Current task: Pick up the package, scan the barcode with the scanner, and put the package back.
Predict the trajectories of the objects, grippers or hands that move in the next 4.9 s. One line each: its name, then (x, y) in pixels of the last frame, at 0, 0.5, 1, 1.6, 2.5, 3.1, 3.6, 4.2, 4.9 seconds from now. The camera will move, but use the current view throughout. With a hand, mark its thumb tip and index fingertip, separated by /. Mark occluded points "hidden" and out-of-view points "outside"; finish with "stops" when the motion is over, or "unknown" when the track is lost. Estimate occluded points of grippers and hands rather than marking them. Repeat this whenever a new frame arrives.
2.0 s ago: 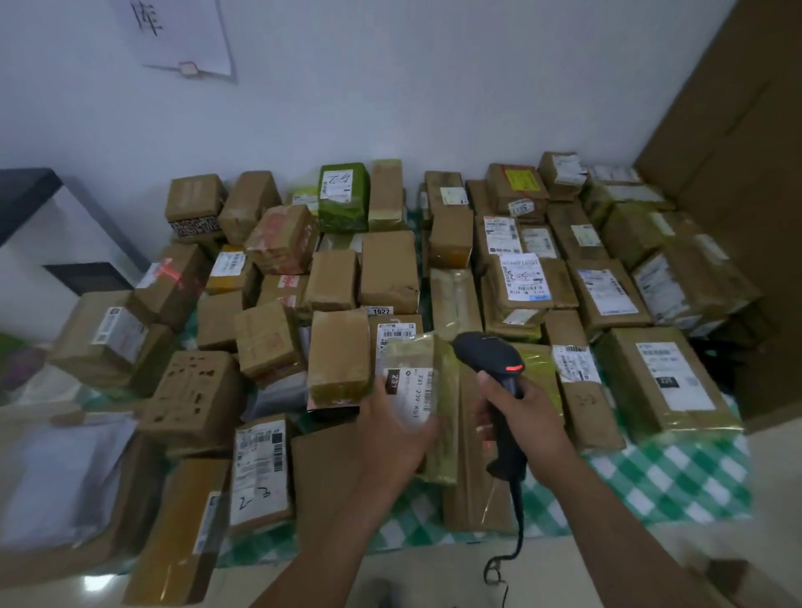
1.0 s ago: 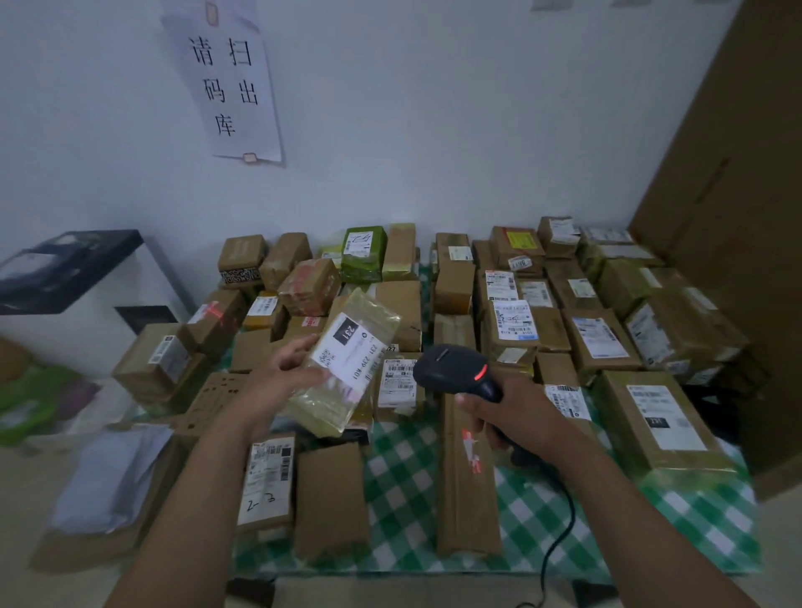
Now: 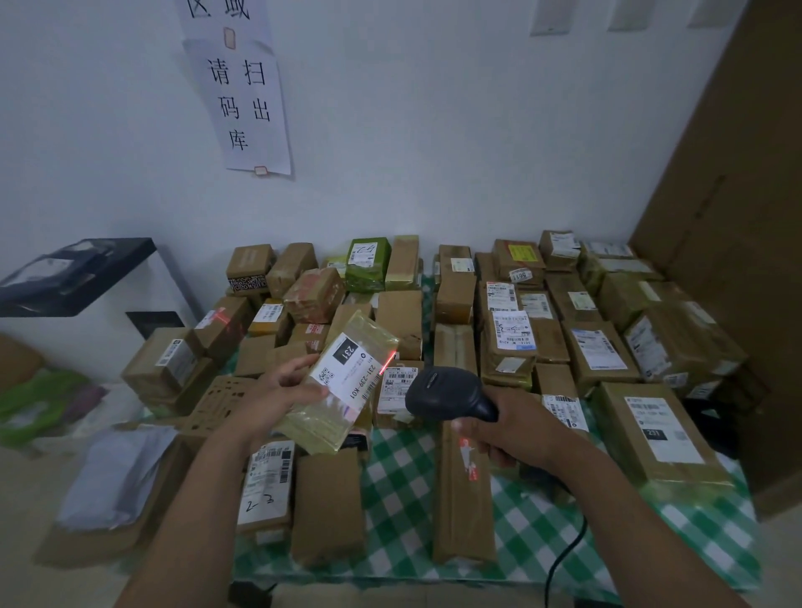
black handheld barcode scanner: (470, 406) (502, 402) (531, 431) (491, 373) (474, 333) (490, 307) (498, 314) (498, 317) (491, 329)
yellow-taped parcel with 231 label: (338, 382) (388, 421) (419, 469) (417, 442) stops
small brown taped box with white label: (399, 392) (399, 392) (399, 392) (399, 392) (408, 360) (429, 317) (382, 320) (393, 330) (407, 375)
left hand: (327, 395)/(324, 354) (388, 429)/(370, 396) (414, 485)/(409, 460) (410, 419)/(398, 390) (443, 377)/(385, 348) (426, 340)/(399, 308) (399, 337)/(358, 321) (405, 347)/(368, 333) (422, 376)/(395, 369)
right hand: (452, 421)/(456, 411) (483, 406)/(488, 405) (509, 425)/(516, 444) (472, 368)/(481, 385) (456, 329)/(459, 337) (477, 299)/(472, 302) (479, 309)/(492, 334) (480, 311)/(490, 332) (474, 329)/(484, 340)

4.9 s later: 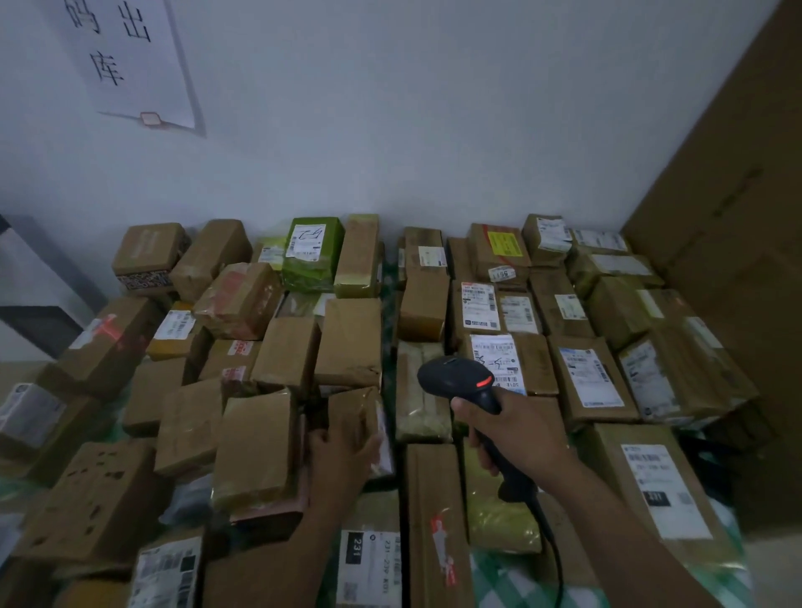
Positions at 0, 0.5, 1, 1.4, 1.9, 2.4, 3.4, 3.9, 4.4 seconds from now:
black handheld barcode scanner: (477, 404) (441, 365) (448, 339) (461, 331) (495, 326) (500, 319) (503, 338) (490, 337) (548, 330)
wide brown box with side label: (350, 341) (350, 341) (361, 329) (349, 300) (422, 288) (421, 281) (364, 313) (360, 319) (409, 332)
left hand: (380, 437)/(344, 420) (366, 411)/(348, 382) (394, 366)/(344, 328) (364, 314)/(330, 300) (384, 328)/(398, 302) (464, 336)/(372, 281) (356, 366)/(315, 286) (358, 367)/(316, 288) (404, 344)/(357, 318)
right hand: (453, 401)/(467, 418) (418, 357)/(431, 379) (426, 329)/(435, 355) (440, 325)/(440, 333) (483, 316)/(463, 322) (477, 318)/(475, 308) (477, 335)/(481, 340) (466, 336)/(470, 348) (525, 320)/(524, 333)

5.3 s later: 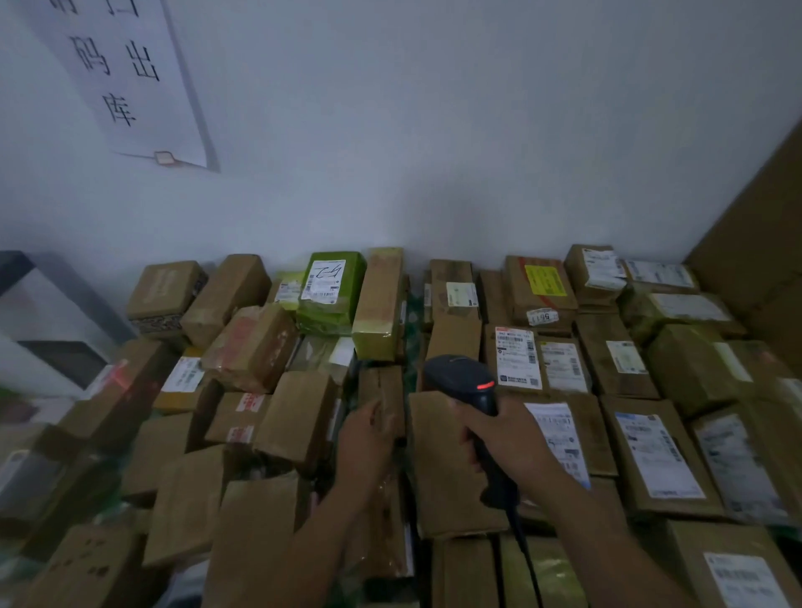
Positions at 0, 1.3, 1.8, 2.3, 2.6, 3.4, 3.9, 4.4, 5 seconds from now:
black handheld barcode scanner: (477, 411) (528, 419) (560, 458) (564, 513) (547, 519) (449, 446) (448, 402) (492, 406) (526, 429)
slim brown box with black doodle print: (381, 401) (444, 372) (455, 414) (332, 430) (329, 434) (361, 404) (384, 392) (377, 397) (373, 413)
left hand: (390, 415)/(385, 401) (429, 440)/(407, 370) (465, 479)/(410, 391) (352, 489)/(304, 443) (348, 494)/(300, 450) (372, 452)/(330, 422) (366, 408)/(359, 382) (401, 424)/(367, 392) (413, 412)/(399, 404)
right hand: (450, 403)/(463, 430) (509, 393)/(479, 388) (525, 452)/(525, 439) (522, 506)/(531, 529) (506, 512)/(518, 538) (414, 447)/(409, 414) (424, 389)/(423, 398) (468, 396)/(474, 419) (504, 413)/(502, 432)

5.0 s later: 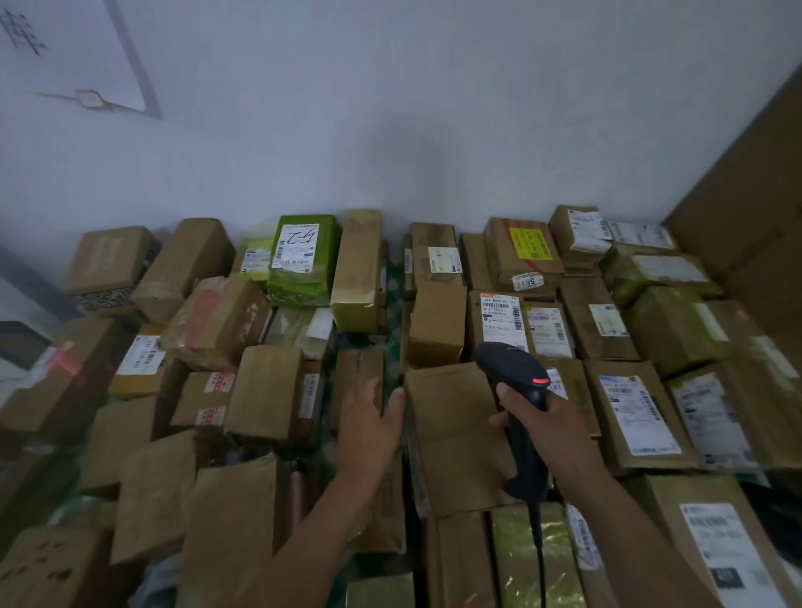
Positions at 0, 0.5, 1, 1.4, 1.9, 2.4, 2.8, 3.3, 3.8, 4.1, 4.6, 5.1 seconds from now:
black handheld barcode scanner: (521, 401) (527, 417) (470, 375) (435, 339) (455, 289) (480, 285) (498, 280) (636, 358) (604, 443) (586, 405) (625, 443) (620, 450)
wide brown box with side label: (457, 438) (461, 435) (372, 369) (368, 382) stops
long yellow-taped box marked 4-2: (358, 270) (358, 270) (358, 270) (358, 270) (358, 270) (368, 256) (414, 225) (497, 274) (452, 359) (367, 349) (331, 352) (341, 370)
left hand: (401, 387)/(385, 379) (469, 426)/(426, 380) (355, 358)/(318, 334) (346, 360)/(332, 347) (375, 344)/(346, 313) (377, 297)/(350, 273) (389, 279)/(367, 249) (429, 353)/(439, 297) (496, 484)/(434, 367) (408, 458)/(323, 345) (377, 468)/(268, 370) (384, 490)/(275, 385)
right hand: (498, 385)/(495, 405) (503, 397)/(499, 412) (445, 362)/(446, 370) (412, 325)/(416, 333) (433, 276)/(439, 297) (459, 271)/(460, 287) (491, 263)/(471, 271) (664, 338)/(587, 337) (577, 447)/(527, 415) (550, 376)/(536, 402) (586, 396)/(566, 434) (576, 400)/(558, 436)

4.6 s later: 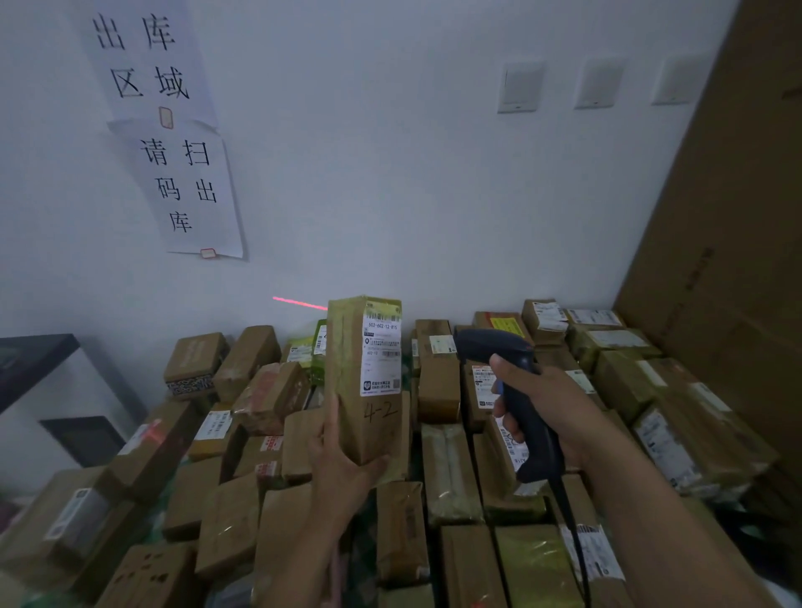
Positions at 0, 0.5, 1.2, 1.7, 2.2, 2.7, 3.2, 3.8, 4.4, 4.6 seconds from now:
black handheld barcode scanner: (514, 382) (510, 384) (531, 303) (493, 321) (461, 320) (459, 317) (470, 302) (511, 349) (496, 372) (490, 362)
long yellow-taped box marked 4-2: (366, 380) (372, 392) (436, 364) (453, 350) (453, 364) stops
narrow brown box with leaf print: (388, 358) (388, 358) (388, 358) (388, 358) (389, 358) (388, 341) (414, 271) (367, 321) (355, 331) (356, 329)
left hand: (397, 455)/(327, 393) (402, 468)/(332, 402) (439, 370)/(406, 352) (467, 353)/(440, 338) (405, 379)/(385, 370) (404, 372)/(389, 374) (432, 317)/(402, 300) (401, 379)/(373, 353) (387, 390)/(356, 363) (384, 385)/(358, 361)
right hand: (489, 358)/(490, 387) (482, 357)/(486, 388) (512, 284)/(512, 307) (479, 314)/(480, 327) (447, 312)/(452, 325) (444, 311)/(449, 323) (452, 293)/(453, 299) (493, 343)/(495, 356) (475, 368)/(482, 383) (470, 356)/(474, 369)

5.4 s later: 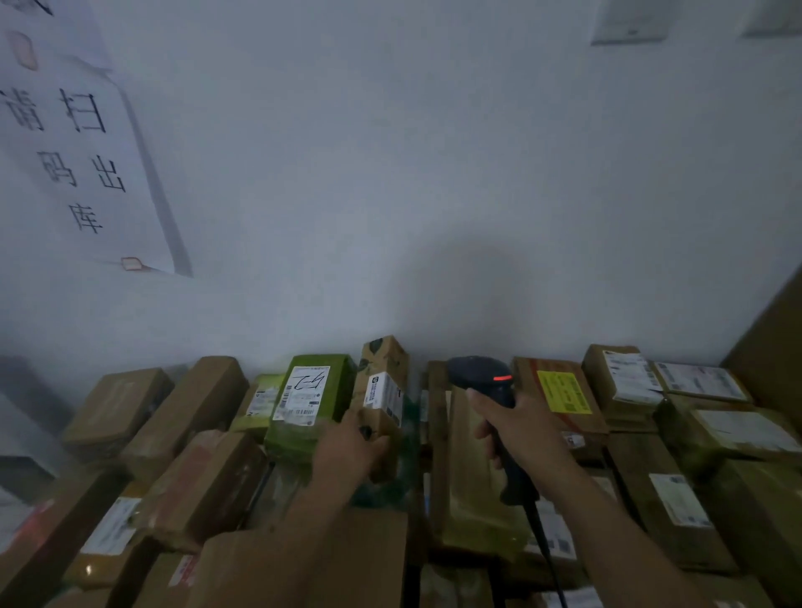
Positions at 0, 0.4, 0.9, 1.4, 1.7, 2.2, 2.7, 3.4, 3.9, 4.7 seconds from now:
black handheld barcode scanner: (496, 409) (510, 416) (541, 435) (515, 428) (488, 418) (454, 421) (415, 435) (366, 584) outside outside
long yellow-taped box marked 4-2: (479, 464) (479, 464) (479, 464) (447, 443) (380, 395) (389, 419) stops
narrow brown box with leaf print: (378, 399) (390, 418) (392, 420) (392, 420) hidden hidden hidden hidden hidden hidden
green wrapped parcel: (309, 405) (309, 405) (309, 405) (309, 405) (309, 405) (309, 405) (315, 396) (298, 412) (195, 497) (118, 458)
left hand: (386, 436)/(365, 412) (403, 463)/(377, 423) (466, 436)/(450, 413) (466, 462)/(414, 396) (407, 435)/(369, 397) (399, 432)/(370, 409) (335, 435)/(283, 406) (290, 576)/(171, 477) outside outside
right hand: (469, 392)/(476, 423) (484, 398)/(487, 421) (518, 409)/(518, 425) (490, 404)/(489, 417) (463, 395)/(465, 417) (432, 402)/(434, 425) (392, 420)/(399, 442) (315, 570)/(326, 528) outside outside

